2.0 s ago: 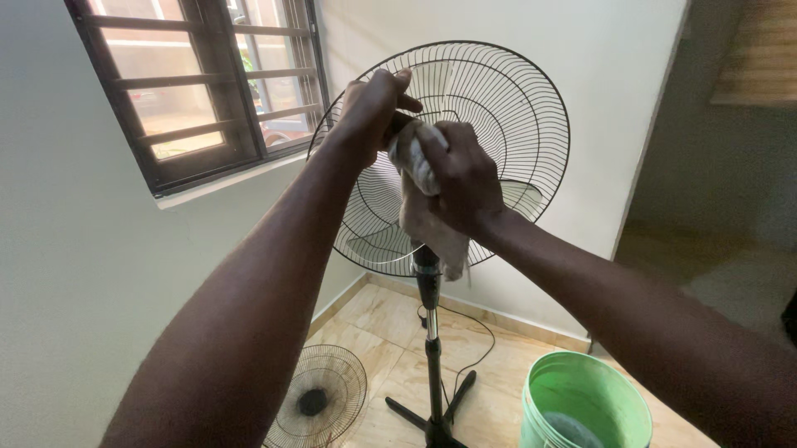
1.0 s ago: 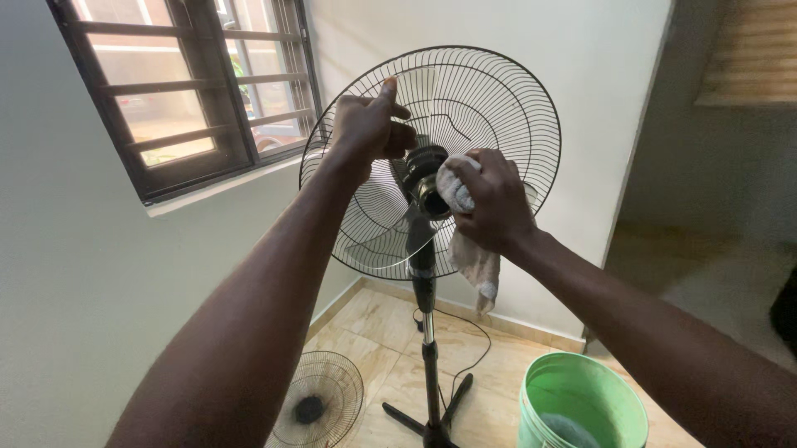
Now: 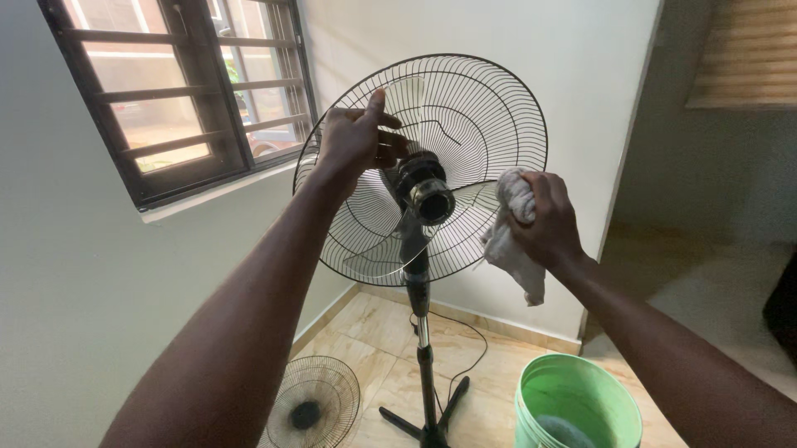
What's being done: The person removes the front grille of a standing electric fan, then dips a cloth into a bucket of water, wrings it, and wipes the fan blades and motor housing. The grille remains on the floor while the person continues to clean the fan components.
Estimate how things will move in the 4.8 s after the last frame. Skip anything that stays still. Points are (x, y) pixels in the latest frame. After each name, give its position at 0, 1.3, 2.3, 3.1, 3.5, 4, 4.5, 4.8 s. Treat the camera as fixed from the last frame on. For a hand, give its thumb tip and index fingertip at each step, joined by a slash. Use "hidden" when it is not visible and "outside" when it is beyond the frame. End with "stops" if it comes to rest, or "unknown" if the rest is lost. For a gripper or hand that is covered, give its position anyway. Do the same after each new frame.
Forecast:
grey cleaning cloth: (513, 230) (498, 231) (449, 175) (455, 203) (509, 165) (482, 176) (449, 196) (492, 167)
left hand: (375, 91)/(395, 126) (361, 211)/(344, 162) (425, 157)/(434, 175) (448, 157)/(446, 180) (448, 158)/(452, 173) (443, 159)/(446, 174) (434, 156)/(440, 178) (436, 156)/(446, 168)
right hand: (511, 212)/(524, 174) (504, 186)/(519, 180) (430, 181)/(464, 153) (452, 191)/(473, 151) (518, 139)/(547, 112) (489, 158)/(515, 120) (441, 180)/(461, 145) (492, 138)/(517, 107)

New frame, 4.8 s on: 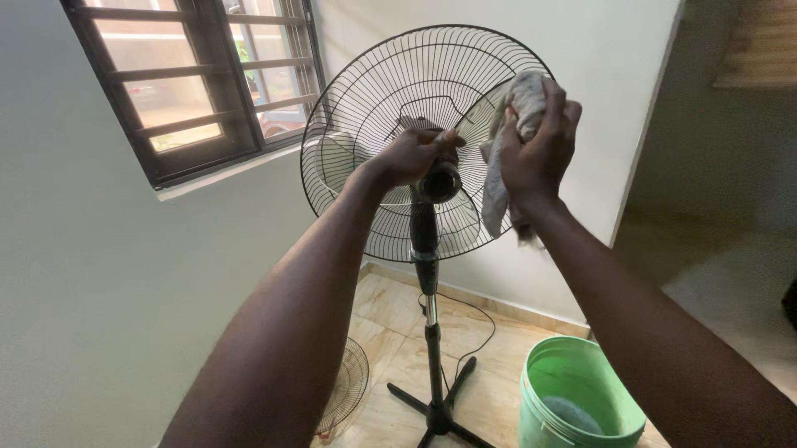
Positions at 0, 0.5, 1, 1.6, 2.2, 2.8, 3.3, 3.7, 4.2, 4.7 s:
grey cleaning cloth: (513, 143) (496, 140) (456, 160) (462, 151) (491, 220) (479, 218) (483, 219) (495, 247) (469, 200) (518, 198)
left hand: (453, 131)/(463, 144) (444, 132)/(456, 145) (440, 133)/(447, 150) (435, 130)/(445, 148) (454, 179)/(444, 170) (448, 175)/(441, 171) (445, 176)/(442, 171) (451, 175)/(445, 172) (449, 169)/(445, 166) (455, 165)/(446, 163)
right hand: (514, 112)/(544, 78) (503, 110)/(526, 70) (444, 152)/(462, 107) (452, 137)/(473, 97) (480, 197)/(481, 181) (475, 191)/(462, 177) (473, 188)/(461, 176) (499, 213)/(486, 200) (464, 219)/(479, 182) (507, 192)/(542, 185)

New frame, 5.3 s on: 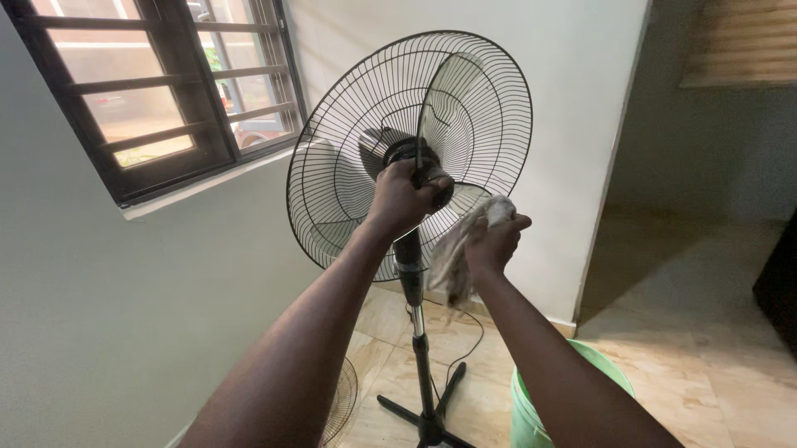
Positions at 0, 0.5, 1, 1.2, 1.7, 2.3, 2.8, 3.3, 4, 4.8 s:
grey cleaning cloth: (463, 243) (449, 241) (448, 236) (470, 233) (444, 241) (438, 246) (465, 229) (466, 248) (446, 252) (428, 252)
left hand: (444, 183)/(433, 174) (445, 180)/(434, 173) (444, 182)/(431, 172) (444, 183)/(430, 171) (438, 184)/(428, 172) (436, 185)/(428, 176) (440, 181)/(429, 168) (387, 197)/(380, 196) (333, 219)/(348, 206) (303, 236)/(330, 231)
right hand: (480, 212)/(513, 213) (475, 207)/(499, 213) (463, 195)/(493, 198) (490, 200)/(514, 209) (466, 202)/(487, 200) (454, 203)/(471, 198) (475, 206)/(491, 202) (472, 220)/(490, 213) (449, 225)/(467, 209) (428, 230)/(448, 209)

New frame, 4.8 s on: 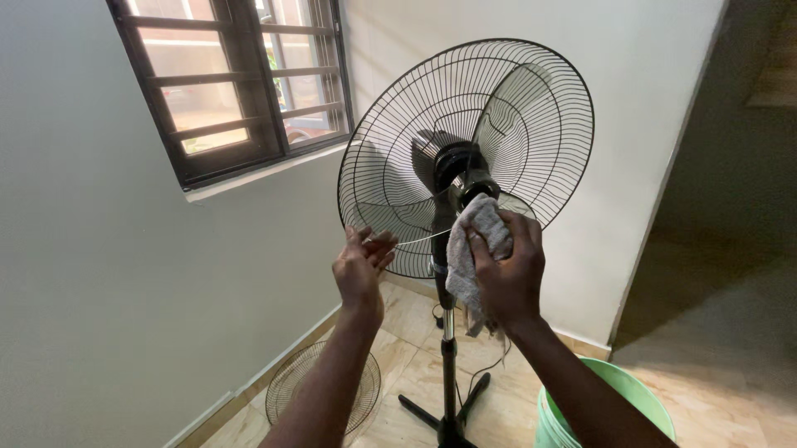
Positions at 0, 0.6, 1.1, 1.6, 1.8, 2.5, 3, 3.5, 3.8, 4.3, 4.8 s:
grey cleaning cloth: (471, 255) (388, 224) (394, 209) (398, 208) (402, 261) (383, 245) (430, 238) (413, 227) (367, 237) (430, 264) (465, 288)
left hand: (349, 232)/(373, 229) (355, 201)/(373, 213) (364, 195)/(384, 206) (358, 188)/(377, 208) (354, 197)/(372, 209) (346, 197)/(365, 209) (360, 196)/(383, 209) (351, 198)/(373, 210) (341, 201)/(359, 213) (347, 197)/(369, 213) (340, 199)/(362, 218)
right hand: (472, 233)/(493, 214) (387, 227)/(397, 187) (394, 219)/(395, 177) (389, 213)/(395, 175) (413, 237)/(402, 201) (380, 222)/(386, 187) (435, 205)/(449, 169) (400, 221)/(418, 193) (359, 223)/(362, 180) (428, 245)/(434, 200) (463, 248)/(471, 215)

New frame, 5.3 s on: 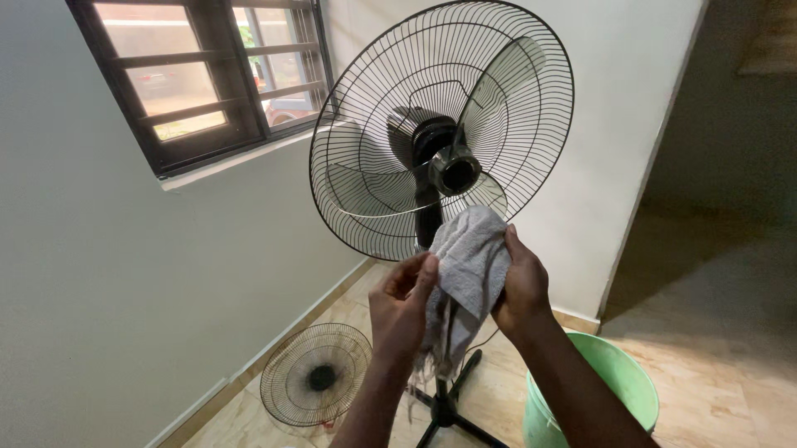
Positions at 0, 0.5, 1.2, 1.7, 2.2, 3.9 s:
grey cleaning cloth: (463, 280) (462, 300) (488, 255) (503, 79) (438, 35) (550, 51)
left hand: (427, 260)/(434, 258) (437, 233)/(442, 241) (458, 229)/(454, 224) (397, 77)/(382, 35) (378, 56)/(387, 61) (384, 48)/(381, 57)
right hand: (515, 228)/(479, 224) (512, 257)/(487, 260) (525, 232)/(481, 224) (497, 85)/(567, 36) (417, 44)/(376, 8) (497, 23)/outside

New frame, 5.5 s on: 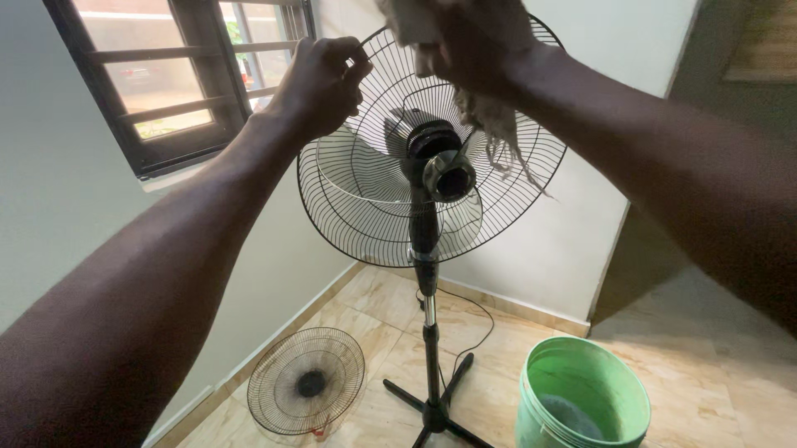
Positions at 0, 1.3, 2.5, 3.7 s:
grey cleaning cloth: (455, 68) (635, 153) (450, 227) (404, 275)
left hand: (369, 59)/(367, 69) (369, 140)/(369, 105) (430, 193)/(431, 222) (429, 187)/(430, 224)
right hand: (360, 49)/(357, 3) (697, 93)/(673, 89) (446, 213)/(493, 189) (398, 286)/(404, 250)

